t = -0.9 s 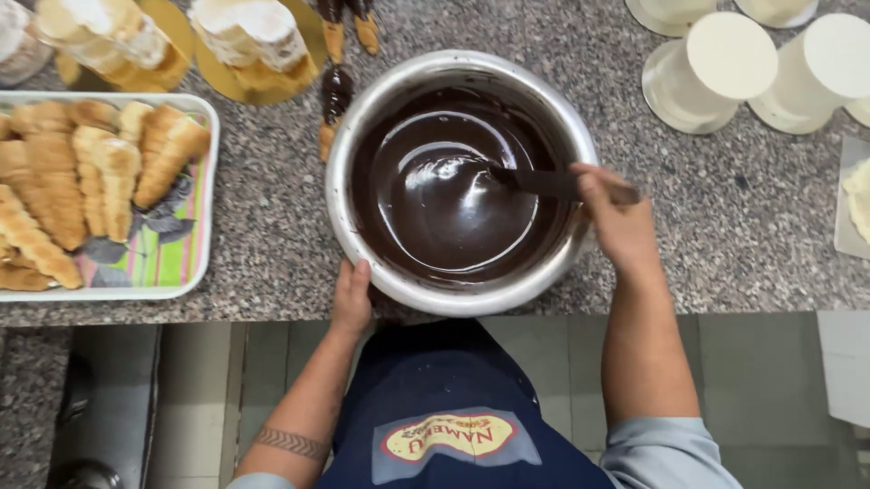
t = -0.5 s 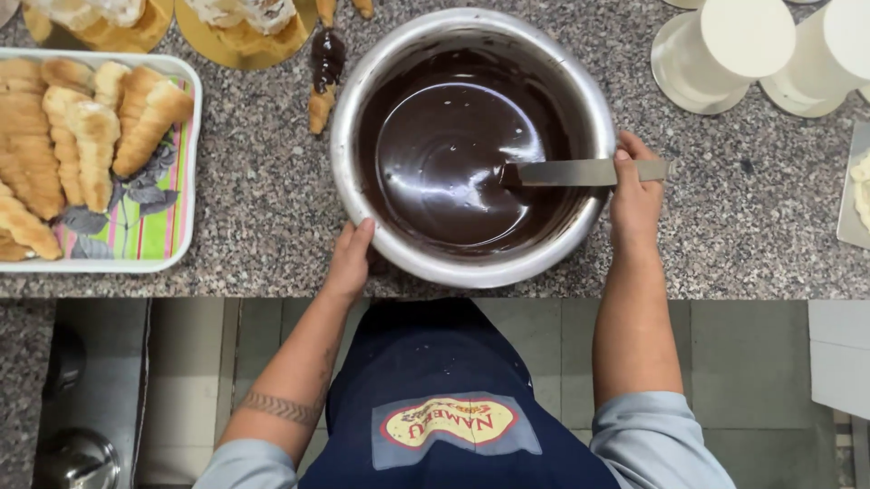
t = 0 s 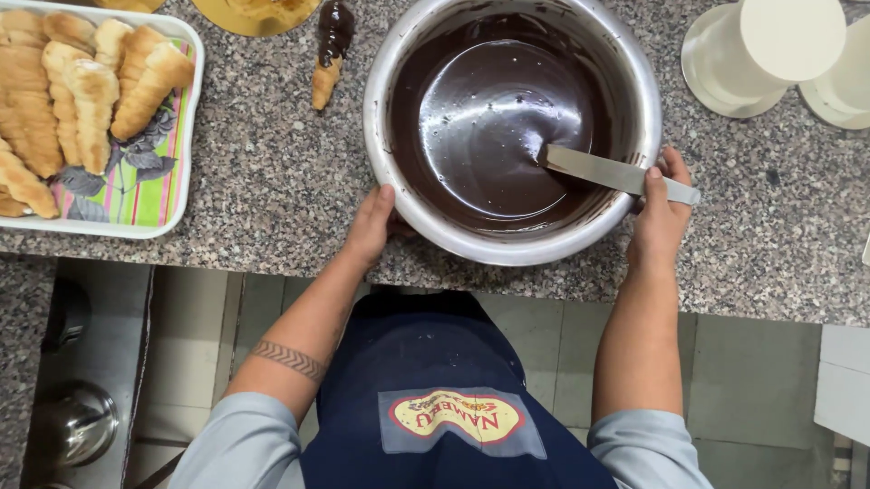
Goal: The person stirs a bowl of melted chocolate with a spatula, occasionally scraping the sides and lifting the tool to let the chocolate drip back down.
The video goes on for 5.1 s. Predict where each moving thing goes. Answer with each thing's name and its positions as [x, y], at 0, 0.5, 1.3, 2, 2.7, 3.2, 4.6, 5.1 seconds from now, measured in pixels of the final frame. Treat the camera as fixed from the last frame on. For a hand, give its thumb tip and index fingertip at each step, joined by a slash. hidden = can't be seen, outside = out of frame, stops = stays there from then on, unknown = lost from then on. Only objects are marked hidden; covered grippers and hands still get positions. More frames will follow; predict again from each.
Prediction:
steel bowl of melted chocolate: [513, 122] [507, 125] [507, 122] [504, 131] [497, 127] [496, 129] [494, 121] [500, 133]
long metal spatula: [614, 174] [573, 191] [516, 151] [601, 254] [644, 271] [677, 225] [605, 218] [656, 251]
left hand: [386, 185]/[407, 182] [380, 193]/[403, 194] [392, 194]/[411, 193] [446, 219]/[467, 228] [448, 210]/[469, 221] [448, 213]/[469, 228] [446, 213]/[471, 228] [449, 220]/[471, 231]
right hand: [654, 173]/[668, 152] [618, 228]/[601, 208] [545, 186]/[518, 152] [630, 318]/[619, 276] [664, 301]/[652, 286] [720, 281]/[722, 243] [622, 287]/[619, 243] [695, 311]/[682, 274]

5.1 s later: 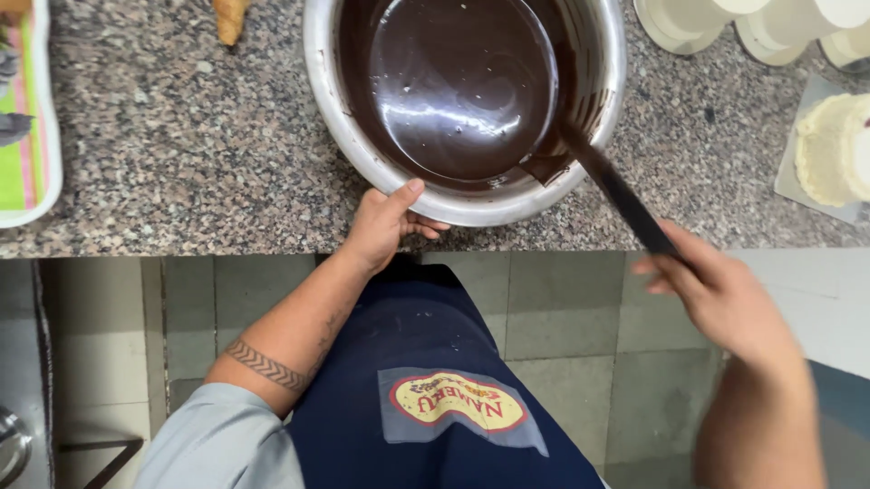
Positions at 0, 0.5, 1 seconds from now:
long metal spatula: [625, 201] [627, 255] [570, 211]
right hand: [663, 257]/[648, 221] [656, 282]/[634, 264] [603, 269]/[590, 232]

